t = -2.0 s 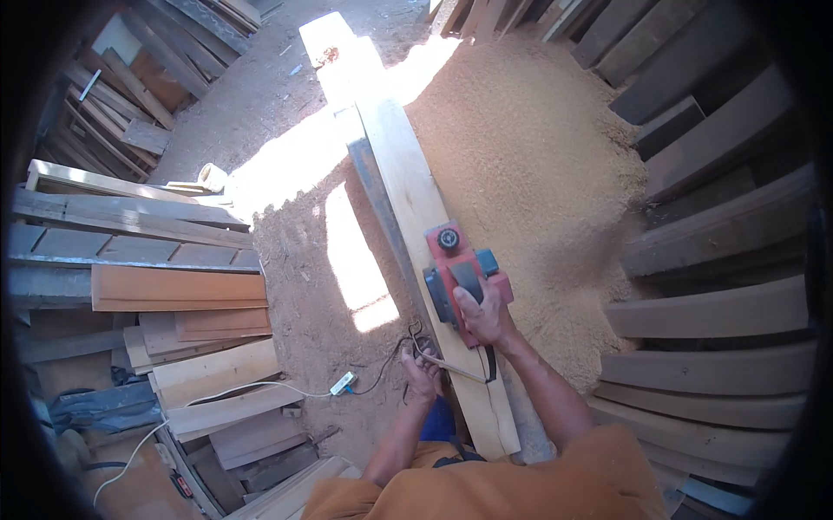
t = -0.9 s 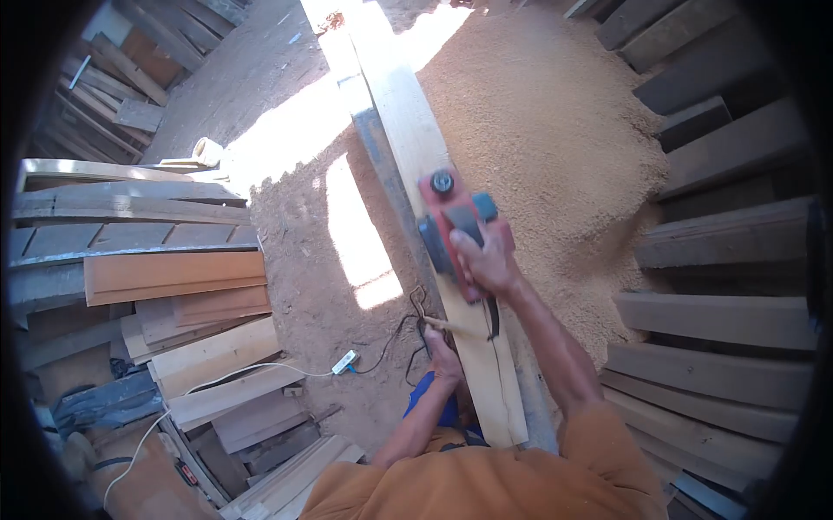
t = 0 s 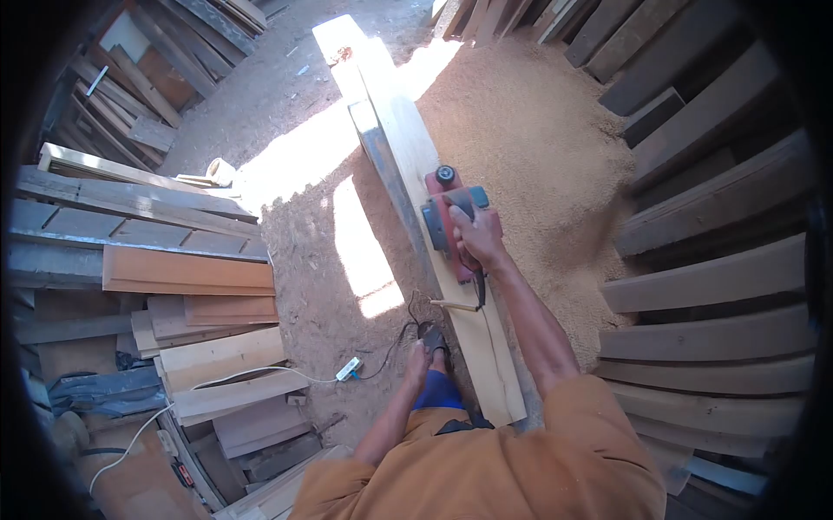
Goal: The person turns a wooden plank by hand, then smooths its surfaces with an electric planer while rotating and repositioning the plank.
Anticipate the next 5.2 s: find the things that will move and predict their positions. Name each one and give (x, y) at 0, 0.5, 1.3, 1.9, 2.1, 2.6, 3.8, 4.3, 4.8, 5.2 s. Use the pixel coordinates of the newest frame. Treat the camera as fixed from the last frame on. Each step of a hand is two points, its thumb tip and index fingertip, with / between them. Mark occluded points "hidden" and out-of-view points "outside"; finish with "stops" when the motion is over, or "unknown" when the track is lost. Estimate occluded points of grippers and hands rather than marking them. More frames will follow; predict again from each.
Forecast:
long pale wooden plank: (419, 182) (469, 287) (438, 274) (461, 281) (451, 274) (432, 309) (377, 330) (445, 303) (469, 249) (485, 250)
red and teal electric planer: (456, 221) (570, 409) (529, 407) (528, 400) (530, 402) (528, 403) (530, 417) (528, 403) stops
left hand: (419, 341)/(428, 350) (486, 384)/(479, 377) (412, 416)/(386, 406) (431, 426)/(404, 409) (447, 424)/(419, 409) (454, 427)/(453, 405) outside outside outside outside
right hand: (453, 208)/(452, 215) (566, 409)/(574, 390) (525, 413)/(525, 410) (521, 408)/(524, 414) (522, 410)/(525, 420) (521, 408)/(525, 418) (524, 416)/(527, 423) (522, 408)/(526, 407) (547, 432)/(560, 421) (544, 446)/(556, 431)

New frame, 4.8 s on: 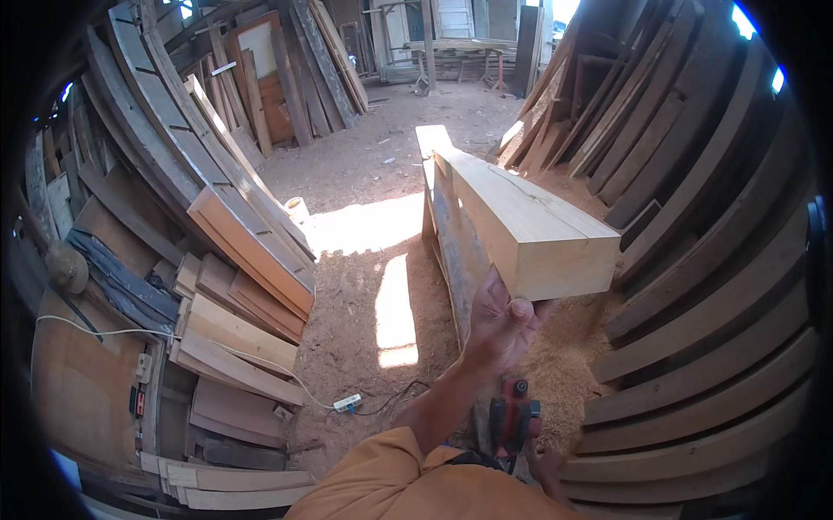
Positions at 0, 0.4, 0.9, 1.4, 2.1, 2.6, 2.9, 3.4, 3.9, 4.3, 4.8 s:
long pale wooden plank: (501, 205) (518, 208) (494, 222) (482, 230) (470, 305) (478, 314) (476, 308) (470, 288) (471, 303) (474, 326) (474, 296)
red and teal electric planer: (514, 416) (514, 416) (514, 416) (514, 416) (525, 418) (535, 425) (521, 428) (496, 299) (503, 330) (524, 443) (503, 326)
left hand: (519, 305)/(534, 249) (531, 308)/(543, 255) (428, 318)/(444, 252) (406, 332)/(433, 269) (456, 393)/(471, 396) (466, 405)/(472, 410) (469, 402)/(475, 410) (463, 413)/(462, 422) (467, 406)/(466, 412) (463, 402)/(463, 404) (468, 405)/(465, 410)
right hand: (529, 456)/(542, 451) (524, 472)/(537, 463) (523, 468)/(536, 460) (529, 451)/(539, 446) (522, 427)/(526, 415) (536, 435)/(532, 430) (522, 441)/(520, 435) (494, 288)/(503, 289) (503, 323)/(501, 328) (523, 455)/(525, 446) (503, 315)/(511, 311)

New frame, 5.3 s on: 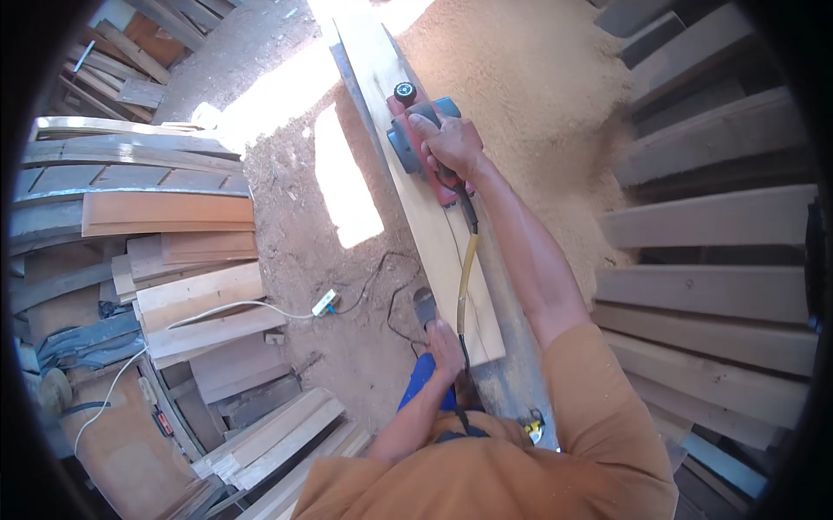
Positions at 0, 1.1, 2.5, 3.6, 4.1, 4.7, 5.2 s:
long pale wooden plank: (416, 175) (407, 162) (426, 176) (414, 173) (418, 176) (386, 152) (411, 182)
red and teal electric planer: (427, 140) (430, 194) (482, 278) (462, 276) (464, 327) (389, 102) (443, 278)
left hand: (439, 323)/(438, 317) (433, 322)/(442, 310) (435, 319)/(447, 308) (420, 320)/(435, 315) (415, 320)/(439, 309) (447, 324)/(442, 308) (410, 324)/(432, 315)
right hand: (414, 121)/(421, 141) (412, 182)/(428, 175) (476, 291)/(483, 266) (457, 288)/(462, 280) (459, 355)/(469, 329) (369, 72)/(382, 84) (430, 294)/(456, 256)

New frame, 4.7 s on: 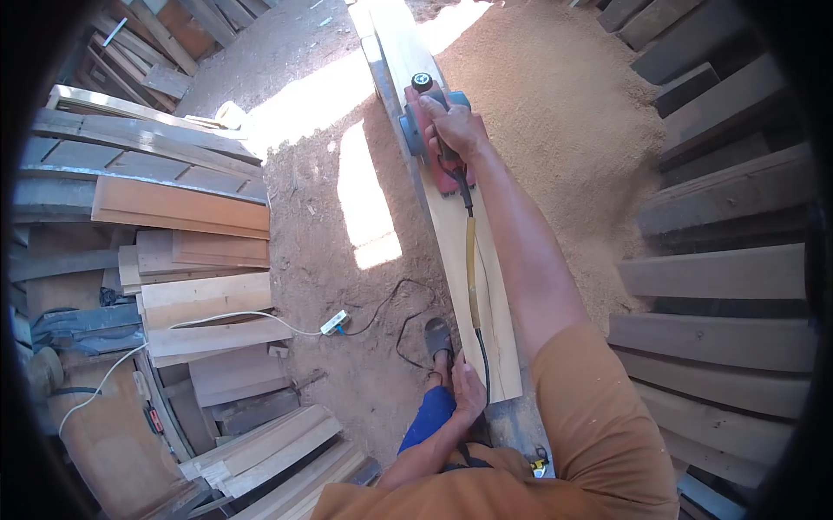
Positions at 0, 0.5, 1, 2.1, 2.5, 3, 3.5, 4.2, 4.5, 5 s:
long pale wooden plank: (445, 195) (461, 227) (462, 225) (458, 209) (474, 252) (450, 189) (467, 237) (439, 228) (430, 221) (435, 257)
red and teal electric planer: (437, 134) (476, 324) (479, 376) (471, 254) (519, 413) (480, 185) (572, 372) (537, 416) stops
left hand: (470, 364)/(465, 347) (431, 360)/(452, 351) (424, 358)/(453, 350) (398, 359)/(404, 358) (449, 370)/(455, 359) (463, 369)/(465, 355) (480, 377)/(467, 361) (397, 398)/(370, 385) (384, 385)/(385, 366) (421, 393)/(390, 354)
right hand: (422, 100)/(432, 113) (465, 339)/(490, 301) (471, 399)/(478, 377) (459, 255)/(474, 256) (514, 438)/(525, 404) (469, 164)/(474, 182) (574, 373)/(570, 362) (529, 431)/(548, 396) (527, 426)/(527, 429) (525, 426)/(527, 434)

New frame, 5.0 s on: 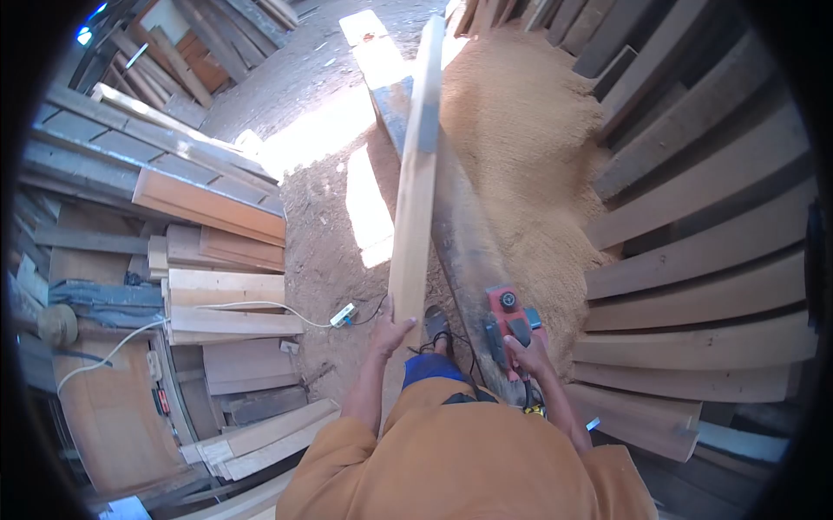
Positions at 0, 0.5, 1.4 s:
long pale wooden plank: (416, 188) (429, 183) (431, 166)
left hand: (415, 319)/(390, 294) (405, 311)/(384, 298) (391, 297)/(396, 305)
right hand: (507, 338)/(512, 351) (507, 339)/(513, 349) (504, 309)/(518, 297)

